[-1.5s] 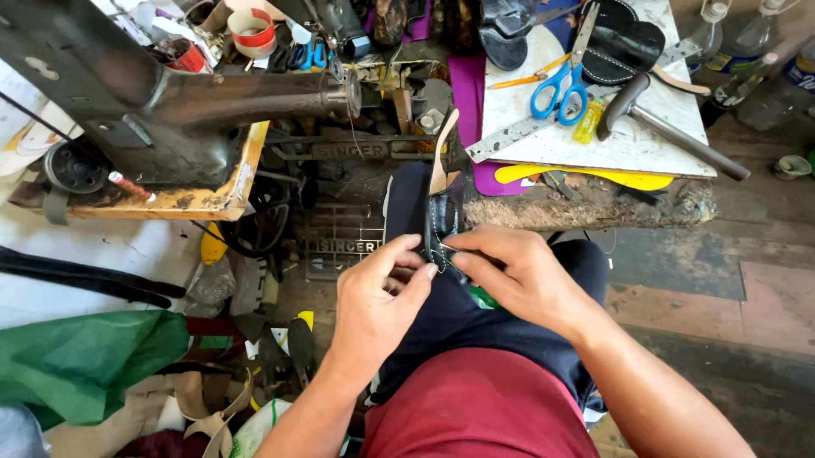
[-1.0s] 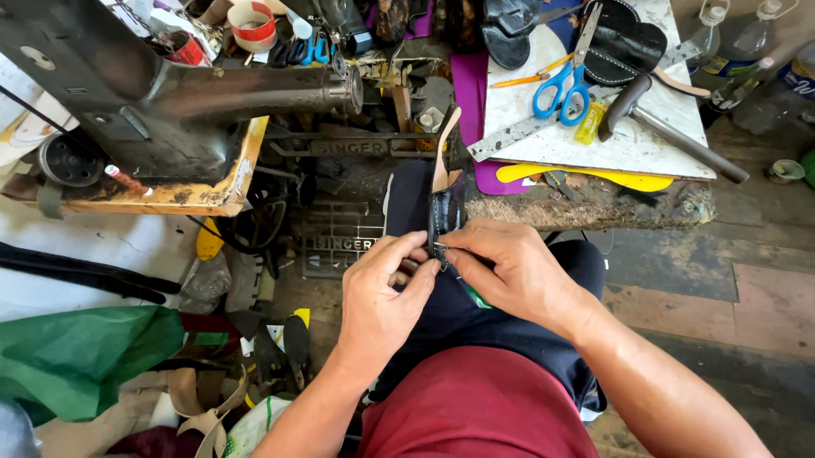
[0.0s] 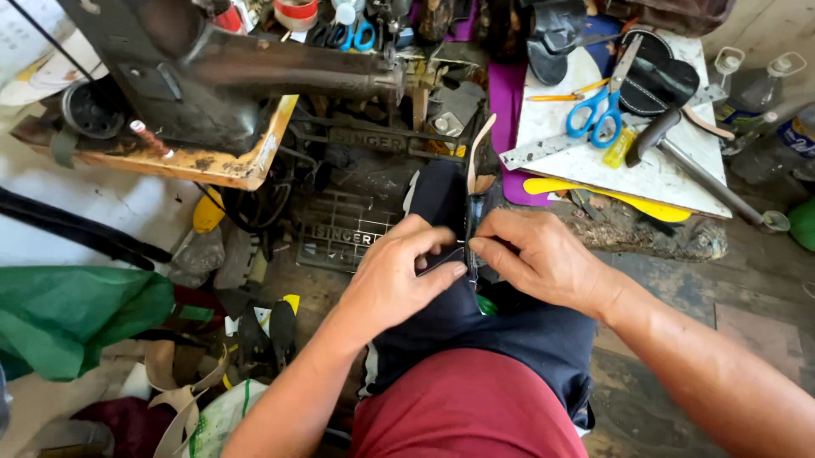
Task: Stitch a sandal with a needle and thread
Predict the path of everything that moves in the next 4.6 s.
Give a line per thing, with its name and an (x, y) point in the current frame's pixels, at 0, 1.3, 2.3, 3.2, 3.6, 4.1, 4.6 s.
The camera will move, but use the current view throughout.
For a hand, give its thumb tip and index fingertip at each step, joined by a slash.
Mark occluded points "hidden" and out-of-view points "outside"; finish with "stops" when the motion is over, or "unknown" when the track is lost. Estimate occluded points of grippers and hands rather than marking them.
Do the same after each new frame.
white thread: (458, 244) (454, 247) (462, 244) (462, 249) (471, 260) (489, 267) (473, 250)
sewing needle: (460, 242) hidden hidden (391, 232) (394, 220) (398, 219) (402, 218)
left hand: (458, 269)/(455, 238) (474, 255)/(459, 236) (447, 256)/(447, 235) (469, 256)/(455, 261) (458, 255)/(455, 255) (367, 240)/(373, 224) (456, 249)/(460, 238)
right hand: (476, 242)/(475, 245) (487, 240)/(483, 243) (481, 271)/(489, 251) (476, 273)/(479, 255) (484, 296)/(485, 297) (628, 310)/(626, 307) (477, 262)/(473, 255)

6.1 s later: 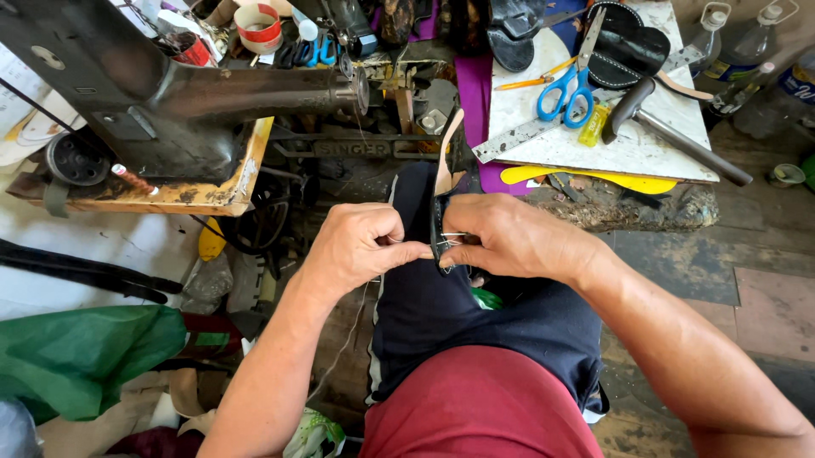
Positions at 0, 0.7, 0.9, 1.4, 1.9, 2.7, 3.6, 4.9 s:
white thread: (446, 240) (451, 261) (441, 259) (441, 261) (428, 256) (405, 246) (428, 253) (443, 253)
sewing needle: hidden hidden (447, 240) (438, 239) hidden hidden (425, 256) (455, 253)
left hand: (428, 248)/(386, 249) (440, 259)/(428, 232) (427, 257)/(418, 234) (435, 260)/(432, 233) (445, 272)/(438, 247) (360, 221)/(366, 221) (447, 264)/(432, 236) (431, 271)/(431, 259)
right hand: (444, 259)/(452, 241) (492, 248)/(478, 223) (456, 251)/(442, 242) (444, 246)/(444, 242) (447, 255)/(443, 246) (452, 249)/(451, 258) (458, 243)/(455, 249) (445, 256)/(444, 251)

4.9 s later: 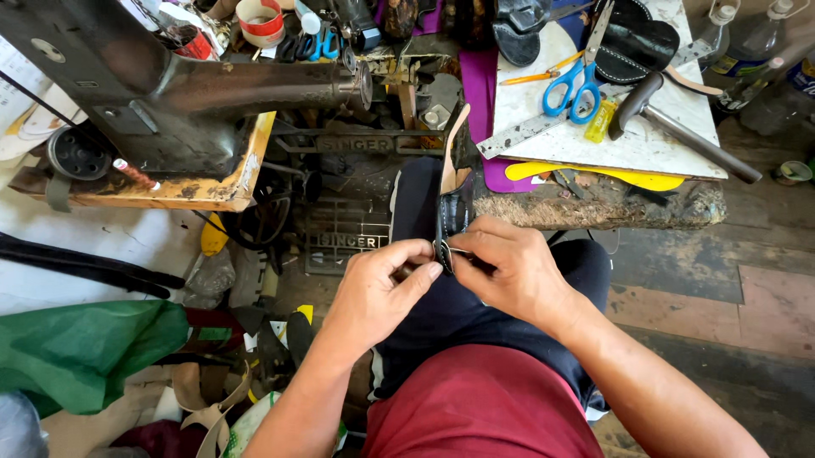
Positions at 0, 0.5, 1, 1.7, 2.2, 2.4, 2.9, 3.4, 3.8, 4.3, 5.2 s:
white thread: (447, 251) (439, 245) (443, 252) (449, 253) (445, 254) (449, 260) (482, 259) (452, 248) (438, 237) (446, 235) (448, 237)
sewing needle: hidden (374, 226) (372, 225) (371, 227) (362, 230) (355, 246) hidden hidden hidden hidden hidden
sewing needle: (460, 251) (472, 240) (472, 248) (491, 261) (562, 279) (585, 285) (634, 298) hidden hidden hidden hidden
dark-handled awl: (479, 262) (491, 255) (494, 257) (471, 259) (460, 261) (489, 286) (654, 306) (485, 268) (493, 252) (506, 229) (471, 238)
left hand: (435, 269)/(435, 256) (414, 259)/(420, 258) (443, 263)/(437, 254) (440, 256)/(431, 260) (440, 258)/(430, 260) (439, 261)/(431, 260) (349, 264)/(355, 249) (432, 251)/(437, 236) (372, 215)/(379, 216) (413, 221)/(420, 231) (423, 244)/(398, 243)
right hand: (450, 253)/(448, 248) (469, 241)/(473, 246) (458, 261)/(458, 266) (486, 274)/(461, 262) (459, 281)/(454, 275) (461, 286)/(461, 286) (648, 319)/(655, 318) (456, 269)/(457, 247) (485, 246)/(481, 256) (481, 199)/(477, 205) (440, 257)/(457, 245)

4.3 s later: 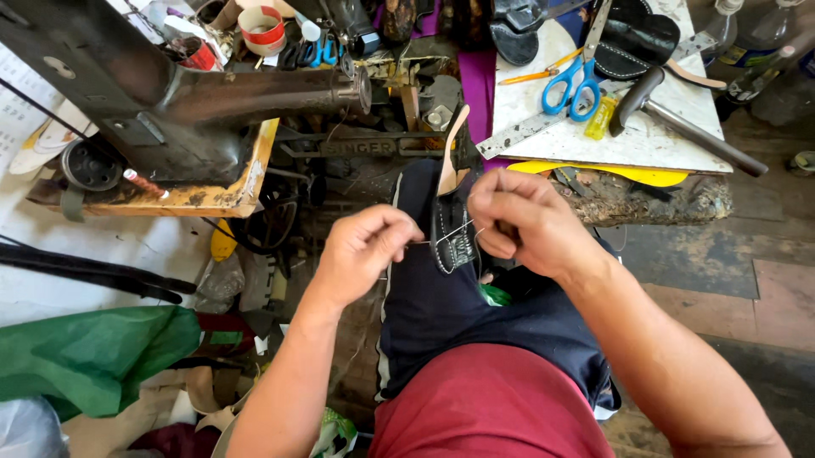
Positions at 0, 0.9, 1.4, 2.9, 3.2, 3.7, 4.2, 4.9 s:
black leather sandal with tan strap: (452, 215) (442, 211) (450, 215) (444, 220) (440, 221) (435, 225) (437, 223) (446, 219)
white thread: (446, 237) (448, 238) (463, 239) hidden hidden (426, 274) (429, 267) (444, 261)
dark-handled awl: (504, 229) (471, 239) (573, 226) hidden hidden hidden hidden hidden
left hand: (413, 224)/(420, 233) (423, 246)/(398, 245) (396, 236)/(388, 224) (445, 278)/(436, 253) (441, 281)/(432, 253) (425, 282)/(424, 280) (413, 264)/(423, 258) (448, 273)/(431, 267)
right hand: (479, 200)/(475, 206) (440, 258)/(457, 246) (550, 234)/(543, 219) (454, 262)/(442, 262) (451, 267)/(444, 270) (443, 258)/(448, 265) (445, 266)/(447, 280) (455, 257)/(450, 262)

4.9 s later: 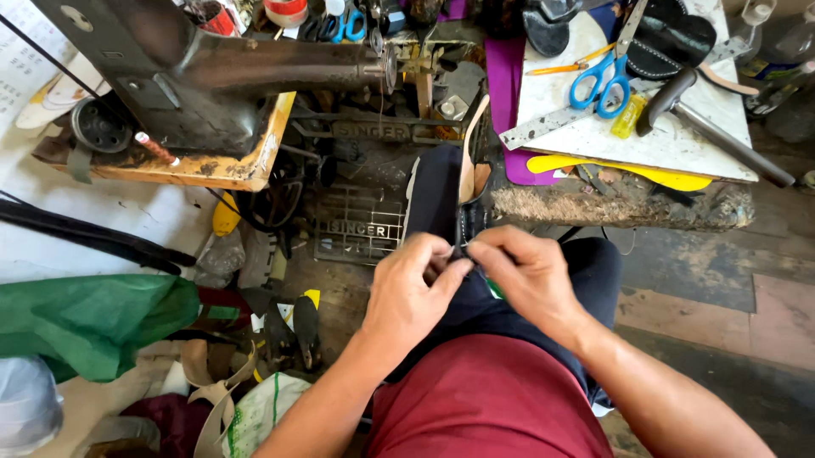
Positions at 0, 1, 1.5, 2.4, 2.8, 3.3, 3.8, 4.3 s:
white thread: (462, 249) (493, 250) (494, 250) (457, 259) (452, 255) (467, 253) (490, 250) (497, 242)
sewing needle: hidden (567, 236) (569, 236) hidden hidden (508, 241) (591, 227) hidden
dark-handled awl: hidden (582, 244) (587, 244) (561, 243) (499, 267) (530, 253) (605, 246) (552, 263)
left hand: (466, 261)/(449, 254) (445, 253)/(449, 249) (444, 253)/(449, 249) (452, 266)/(444, 249) (455, 267)/(445, 249) (453, 268)/(444, 235) (447, 265)/(459, 241) (453, 267)/(461, 243)
right hand: (473, 246)/(468, 251) (556, 252)/(556, 247) (559, 252)/(556, 242) (536, 241)/(532, 233) (468, 266)/(468, 257) (494, 254)/(498, 259) (569, 247)/(583, 270) (633, 231)/(646, 211)

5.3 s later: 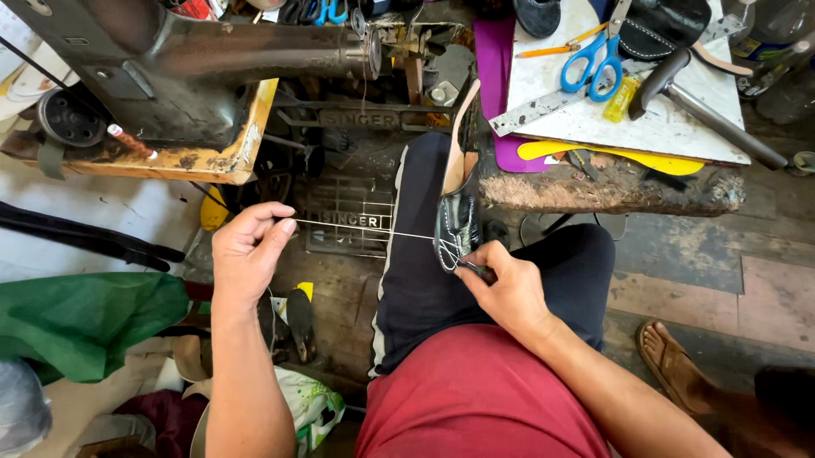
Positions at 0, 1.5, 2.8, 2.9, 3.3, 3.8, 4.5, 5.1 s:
white thread: (414, 235) (447, 248) (434, 238) (427, 235) (454, 230) (436, 242) (456, 228) (446, 238)
sewing needle: hidden hidden (505, 240) (507, 230) (494, 184) (476, 196) hidden hidden
dark-handled awl: (480, 271) (477, 262) (515, 249) (518, 239) (503, 232) (498, 212) hidden hidden
left hand: (292, 223)/(292, 211) (431, 245)/(437, 228) (389, 230)/(398, 222) (365, 224)/(374, 218) (430, 259)/(434, 226) (378, 225)/(382, 230) (438, 241)/(422, 242) (430, 237)/(403, 245)
right hand: (458, 272)/(470, 263) (459, 253)/(454, 252) (479, 251)/(468, 251) (479, 238)/(469, 235) (481, 195)/(459, 212) (462, 237)/(455, 228) (450, 248)/(475, 231) (454, 252)/(469, 241)

